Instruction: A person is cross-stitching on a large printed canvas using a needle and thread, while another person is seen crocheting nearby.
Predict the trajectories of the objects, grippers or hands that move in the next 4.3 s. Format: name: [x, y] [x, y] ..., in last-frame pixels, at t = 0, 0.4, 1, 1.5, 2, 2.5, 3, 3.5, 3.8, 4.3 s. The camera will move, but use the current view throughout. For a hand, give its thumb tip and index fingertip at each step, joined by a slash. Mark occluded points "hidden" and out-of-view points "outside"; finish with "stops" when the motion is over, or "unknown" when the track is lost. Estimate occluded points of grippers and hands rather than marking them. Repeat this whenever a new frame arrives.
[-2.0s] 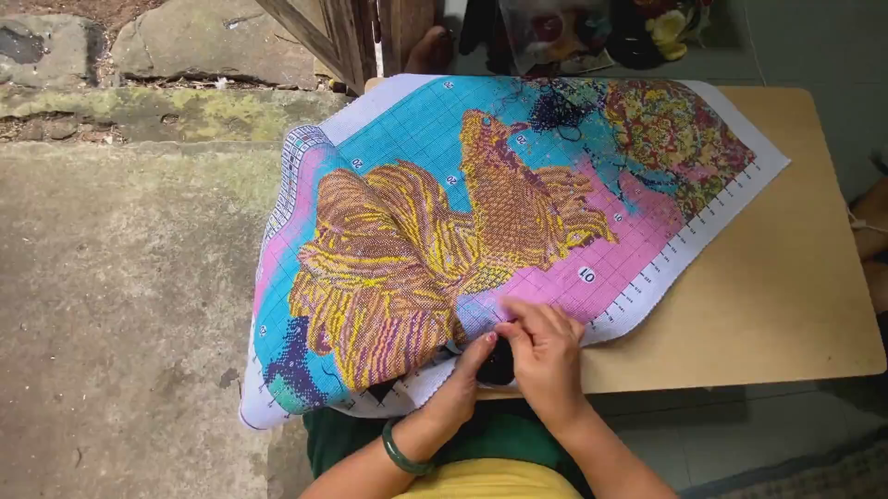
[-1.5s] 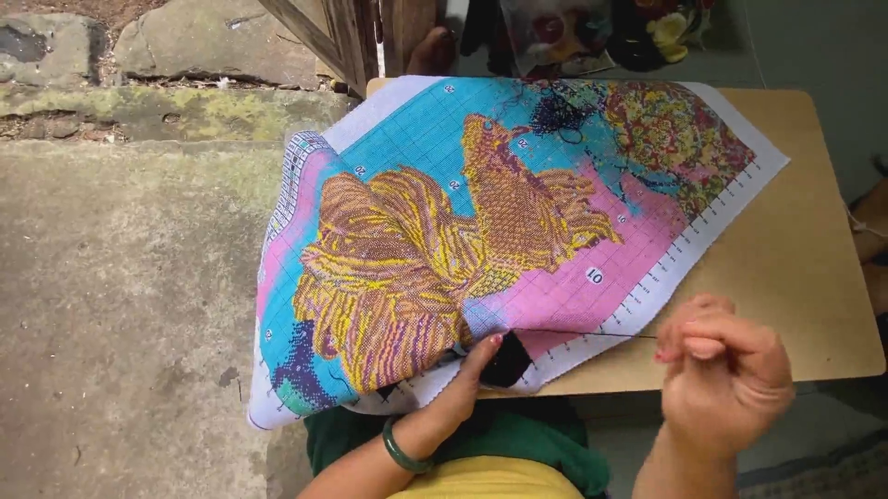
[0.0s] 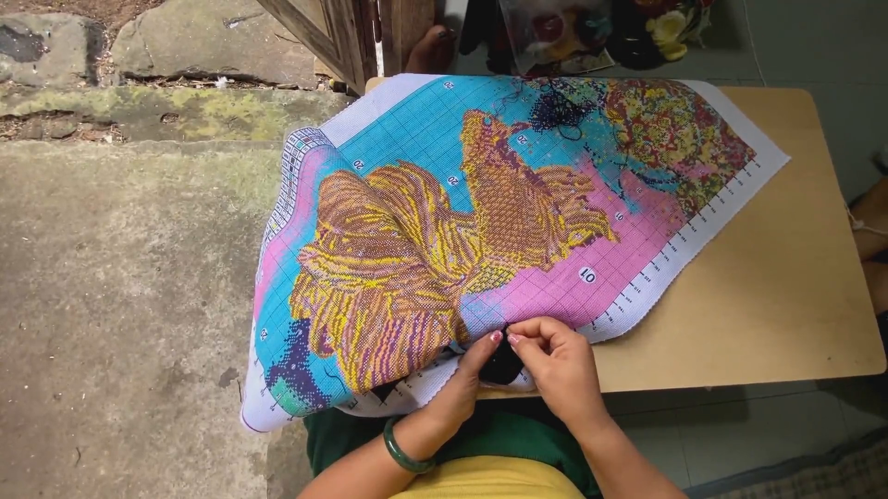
needle with black thread: [508, 330] [505, 328] [504, 324] [628, 334] [509, 334] [509, 330] [507, 329] [502, 329] [500, 326] [601, 337]
left hand: [497, 336]/[503, 317] [488, 319]/[497, 311] [493, 327]/[515, 318] [473, 378]/[494, 343] [492, 334]/[503, 326] [495, 332]/[502, 316] [494, 332]/[502, 316] [490, 321]/[497, 318] [490, 323]/[499, 310] [493, 340]/[500, 323]
right hand: [512, 339]/[508, 333] [512, 334]/[511, 339] [505, 327]/[518, 304] [655, 330]/[656, 343] [517, 346]/[510, 340] [516, 339]/[510, 335] [515, 336]/[511, 336] [510, 334]/[511, 340] [507, 331]/[517, 324] [629, 331]/[627, 348]

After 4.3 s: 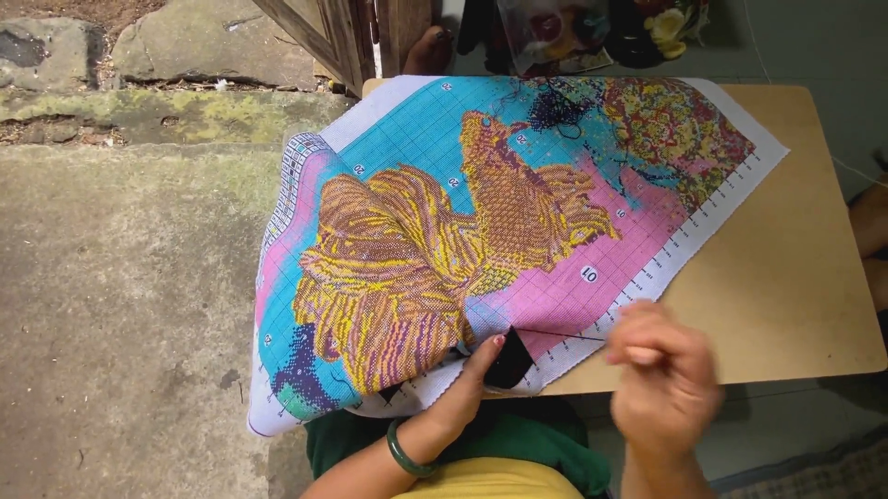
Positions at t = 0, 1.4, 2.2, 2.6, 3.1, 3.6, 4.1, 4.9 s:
needle with black thread: [605, 340] [512, 333] [506, 332] [503, 326] [622, 344] [638, 331] [596, 324] [527, 332]
left hand: [497, 342]/[504, 325] [497, 339]/[498, 318] [489, 323]/[493, 321] [495, 338]/[510, 321] [493, 361]/[501, 335] [489, 354]/[497, 333] [495, 336]/[501, 323] [496, 332]/[506, 312]
right hand: [633, 334]/[631, 350] [519, 341]/[514, 339] [512, 335]/[512, 341] [507, 328]/[504, 304] [652, 344]/[650, 364] [670, 322]/[671, 322] [622, 325]/[622, 318] [544, 341]/[533, 336]

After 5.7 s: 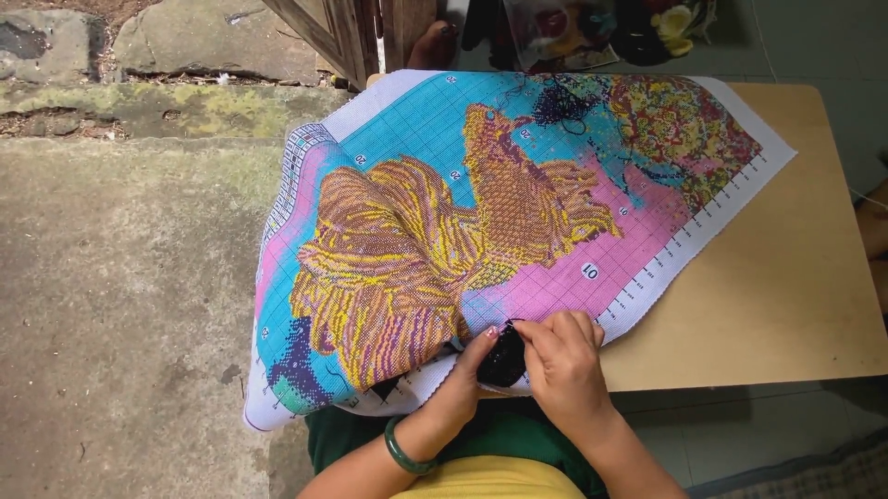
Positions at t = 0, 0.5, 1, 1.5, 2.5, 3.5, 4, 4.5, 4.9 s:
needle with black thread: [512, 323] [509, 328] [504, 329] [499, 319] [509, 327] [506, 328] [511, 321] [610, 319] [629, 321]
left hand: [494, 329]/[493, 303] [490, 321]/[501, 316] [489, 320]/[494, 313] [493, 329]/[492, 301] [494, 329]/[506, 328] [490, 329]/[500, 327] [495, 334]/[506, 317] [491, 339]/[501, 326] [495, 337]/[507, 325]
right hand: [531, 334]/[516, 325] [515, 338]/[515, 340] [513, 333]/[511, 338] [506, 317]/[500, 318] [518, 339]/[514, 334] [514, 332]/[514, 341] [522, 314]/[515, 317] [679, 298]/[670, 305] [717, 299]/[704, 306]

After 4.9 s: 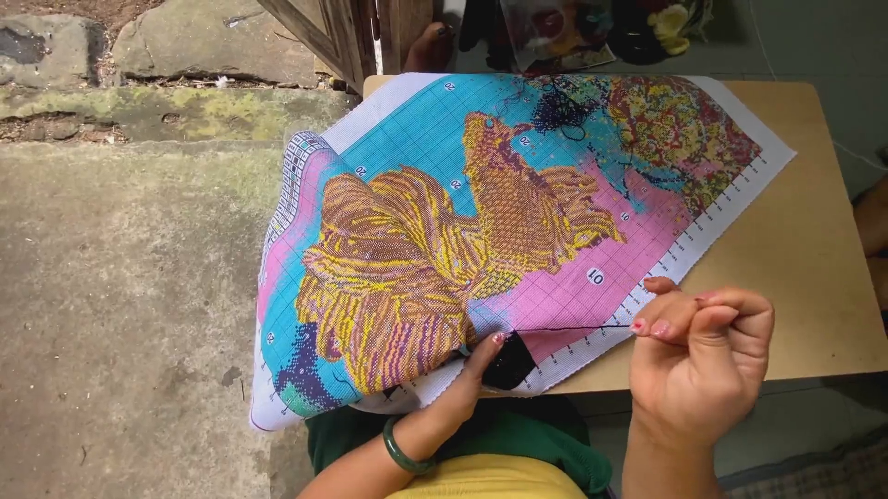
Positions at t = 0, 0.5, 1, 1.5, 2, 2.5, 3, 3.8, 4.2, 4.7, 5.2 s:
needle with black thread: [631, 326] [523, 330] [515, 335] [514, 334] [514, 330] [511, 330] [510, 331] [518, 323] [647, 297] [621, 318] [628, 320]
left hand: [496, 339]/[508, 327] [496, 332]/[509, 320] [495, 333]/[504, 323] [496, 333]/[501, 318] [487, 323]/[512, 310] [490, 326]/[492, 304] [490, 326]/[499, 324] [497, 333]/[499, 308] [498, 330]/[498, 308] [479, 325]/[480, 314] [486, 318]/[475, 296]
right hand: [719, 304]/[706, 311] [535, 332]/[528, 329] [520, 344]/[517, 344] [520, 343]/[517, 343] [519, 338]/[516, 338] [519, 334]/[519, 339] [517, 334]/[517, 338] [530, 304]/[521, 309] [679, 273]/[676, 283] [686, 309]/[667, 308] [656, 317]/[646, 316]

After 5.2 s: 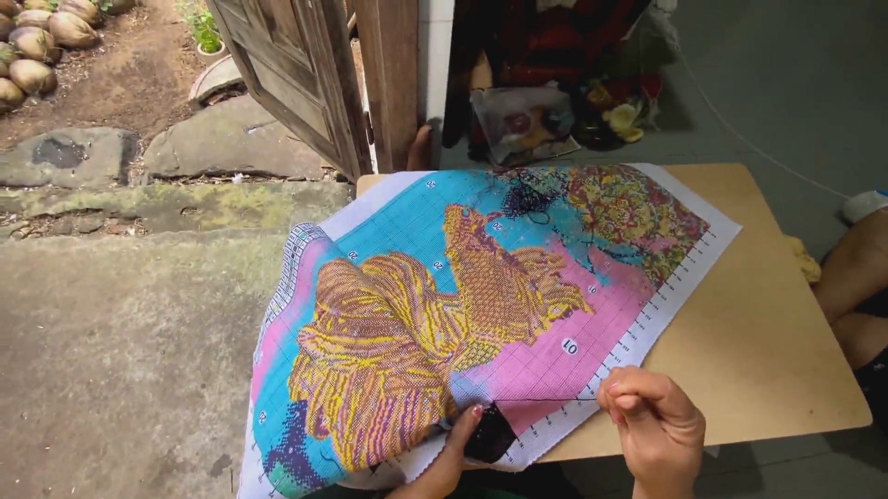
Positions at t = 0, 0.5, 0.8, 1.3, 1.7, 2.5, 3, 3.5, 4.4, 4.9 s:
needle with black thread: [594, 399] [584, 387] [507, 410] [495, 411] [495, 411] [492, 413] [488, 405] [601, 410] [494, 412] [492, 411]
left hand: [474, 402]/[465, 379] [470, 399]/[454, 372] [480, 404]/[495, 398] [478, 406]/[486, 383] [476, 406]/[468, 377] [480, 404]/[485, 409] [469, 408]/[480, 386] stops
right hand: [618, 395]/[610, 394] [595, 386]/[587, 366] [517, 427]/[505, 421] [501, 422]/[497, 417] [500, 421]/[497, 416] [499, 416]/[500, 421] [491, 407]/[489, 385] [635, 397]/[637, 412] [501, 421]/[498, 420] [497, 418]/[498, 420]

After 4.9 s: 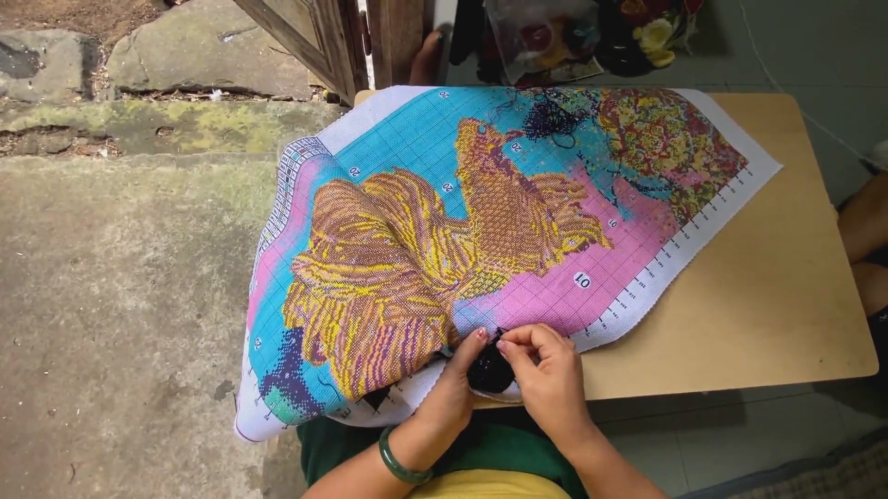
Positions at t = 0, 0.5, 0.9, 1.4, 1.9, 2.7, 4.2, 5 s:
needle with black thread: [497, 337] [494, 335] [495, 331] [498, 327] [609, 336] [501, 341] [514, 332] [496, 342]
left hand: [483, 329]/[487, 314] [483, 330]/[490, 328] [481, 331]/[494, 317] [485, 332]/[492, 301] [486, 345]/[496, 333] [488, 337]/[493, 324] [486, 337]/[504, 315] [482, 335]/[483, 312]
right hand: [501, 344]/[503, 345] [501, 339]/[501, 346] [496, 335]/[508, 319] [502, 325]/[503, 300] [637, 330]/[641, 337] [508, 349]/[504, 346] [544, 323]/[536, 328] [503, 354]/[499, 348]

